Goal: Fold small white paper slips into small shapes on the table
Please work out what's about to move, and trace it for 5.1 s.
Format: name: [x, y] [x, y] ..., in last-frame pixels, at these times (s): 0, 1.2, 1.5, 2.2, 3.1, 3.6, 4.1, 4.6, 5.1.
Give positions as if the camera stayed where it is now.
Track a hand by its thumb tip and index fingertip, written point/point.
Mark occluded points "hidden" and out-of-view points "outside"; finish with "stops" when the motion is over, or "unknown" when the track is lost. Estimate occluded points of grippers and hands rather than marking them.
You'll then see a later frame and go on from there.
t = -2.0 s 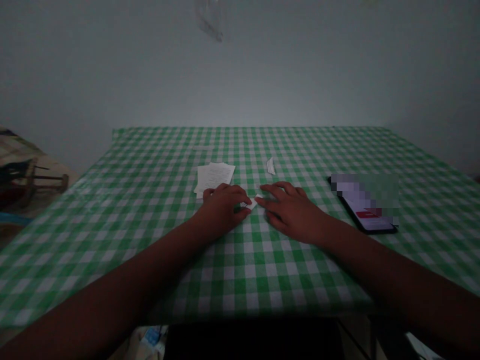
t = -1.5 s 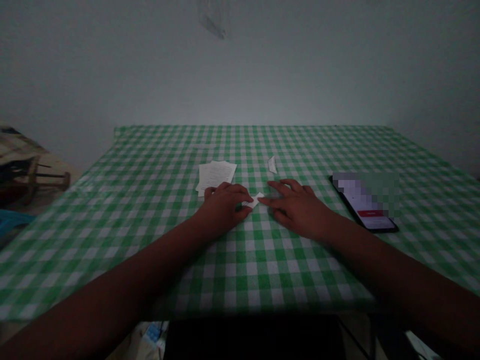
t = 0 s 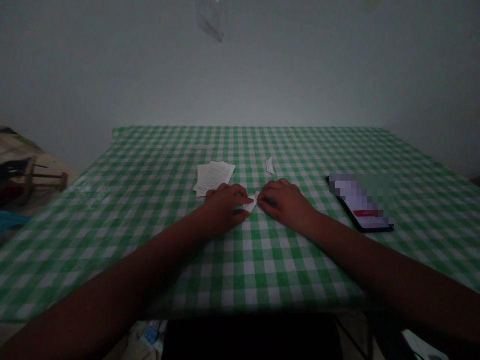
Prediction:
right hand: [259, 203]/[259, 203] [262, 206]/[258, 206] [265, 214]/[255, 208] [268, 211]/[257, 201] [269, 211]/[257, 201] [260, 211]/[256, 202] [256, 202]/[258, 202] [264, 194]/[262, 197] [264, 207]/[253, 208]

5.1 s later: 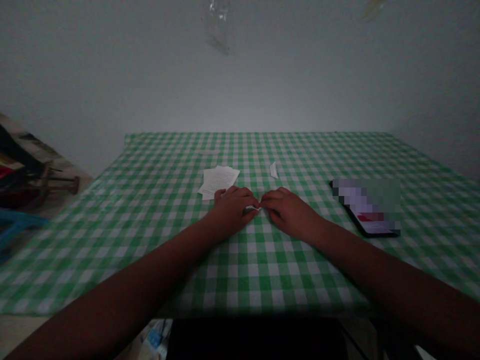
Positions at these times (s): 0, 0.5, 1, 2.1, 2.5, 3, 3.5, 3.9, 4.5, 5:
small folded white paper slip: [254, 208] [252, 211] [253, 209] [254, 206] [257, 206] [257, 206] [259, 202] stops
left hand: [256, 212]/[258, 210] [243, 220]/[257, 212] [253, 218]/[258, 209] [247, 212]/[253, 204] [246, 212]/[259, 202] [249, 210]/[260, 202] [244, 203]/[246, 202] [248, 201]/[249, 196] [248, 203]/[248, 202] [251, 202]/[252, 199]
right hand: [267, 211]/[257, 211] [267, 212]/[257, 212] [264, 214]/[259, 211] [266, 211]/[263, 210] [263, 214]/[261, 204] [264, 209]/[266, 208] [267, 204]/[268, 205] [267, 203]/[269, 204] [269, 206]/[266, 199] [268, 207]/[266, 205]

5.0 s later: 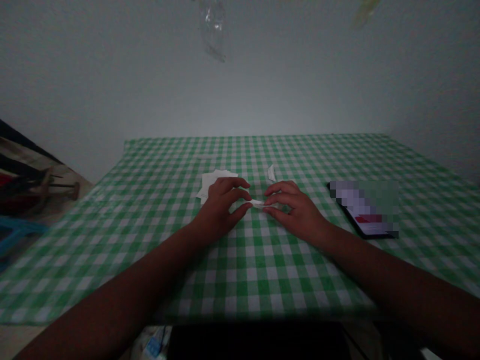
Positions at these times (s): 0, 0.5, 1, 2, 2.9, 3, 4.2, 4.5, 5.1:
small folded white paper slip: [258, 204] [258, 205] [259, 195] [263, 196] [261, 194] [260, 196] [258, 209] stops
left hand: [250, 206]/[250, 203] [252, 211]/[251, 208] [246, 201]/[244, 201] [248, 204]/[248, 204] [248, 204]/[247, 204] [248, 204]/[247, 204] [246, 213]/[247, 214] [245, 212]/[250, 209] [245, 213]/[248, 209]
right hand: [266, 210]/[264, 208] [266, 208]/[265, 206] [271, 203]/[272, 198] [275, 198]/[275, 194] [275, 198]/[272, 196] [275, 198]/[271, 197] [270, 209]/[268, 215] [271, 209]/[268, 215] [269, 210]/[262, 200]

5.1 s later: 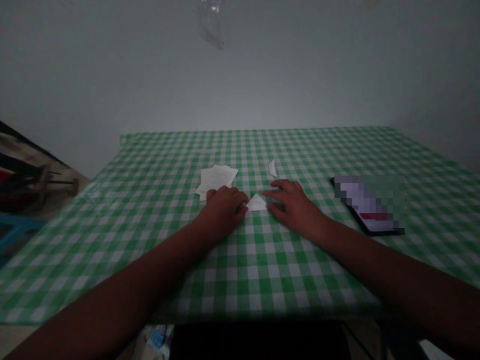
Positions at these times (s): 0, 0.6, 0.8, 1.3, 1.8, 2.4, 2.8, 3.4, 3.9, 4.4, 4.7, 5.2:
small folded white paper slip: [257, 204] [256, 204] [257, 203] [256, 205] [256, 203] [258, 204] [256, 205] [256, 206] [254, 214] [256, 217] stops
left hand: [245, 209]/[249, 204] [245, 216]/[256, 213] [245, 222]/[254, 217] [241, 225]/[253, 217] [243, 224]/[250, 218] [242, 223]/[245, 219] [240, 218]/[245, 218] [244, 226]/[244, 228] [240, 228]/[256, 224] [250, 223]/[259, 219] [249, 225]/[258, 219] [253, 225]/[257, 223]
right hand: [270, 205]/[263, 195] [270, 216]/[258, 210] [272, 214]/[262, 209] [275, 217]/[263, 212] [273, 216]/[260, 210] [282, 214]/[273, 211] [279, 214]/[274, 212] [270, 218]/[269, 212] [265, 225]/[255, 217] [258, 233]/[257, 218] [259, 228]/[257, 220] [259, 229]/[256, 224]

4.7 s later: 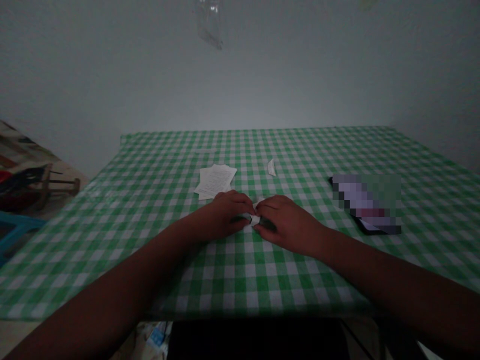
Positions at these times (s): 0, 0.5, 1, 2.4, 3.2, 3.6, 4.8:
left hand: [247, 224]/[256, 219] [251, 224]/[254, 223] [254, 223]/[255, 221] [254, 220]/[254, 219] [254, 220]/[259, 222] [253, 221]/[258, 221] [250, 222]/[258, 207]
right hand: [256, 228]/[255, 220] [257, 229]/[254, 224] [265, 224]/[253, 224] [278, 224]/[255, 232] [267, 208]/[264, 203] [268, 209]/[265, 206] [267, 208]/[267, 203]

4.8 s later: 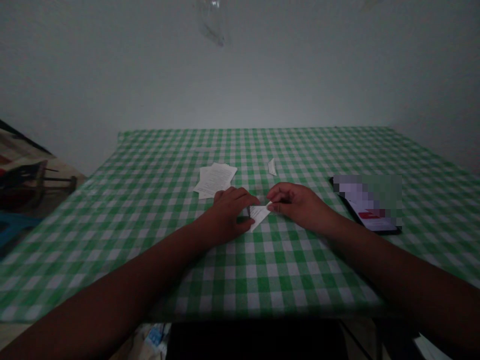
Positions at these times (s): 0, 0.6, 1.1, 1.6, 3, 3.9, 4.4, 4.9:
small folded white paper slip: [258, 214] [257, 214] [256, 214] [253, 212] [256, 209] stops
left hand: [251, 221]/[258, 207] [249, 220]/[257, 208] [249, 221]/[256, 209] [246, 215]/[251, 207] [239, 218]/[259, 210] [243, 224]/[261, 213] [240, 221]/[259, 212] [249, 218]/[259, 213]
right hand: [268, 208]/[268, 202] [269, 207]/[268, 206] [269, 209]/[266, 212] [270, 215]/[260, 215] [268, 208]/[264, 209] [270, 210]/[262, 211] [272, 209]/[261, 206] [276, 215]/[270, 219]

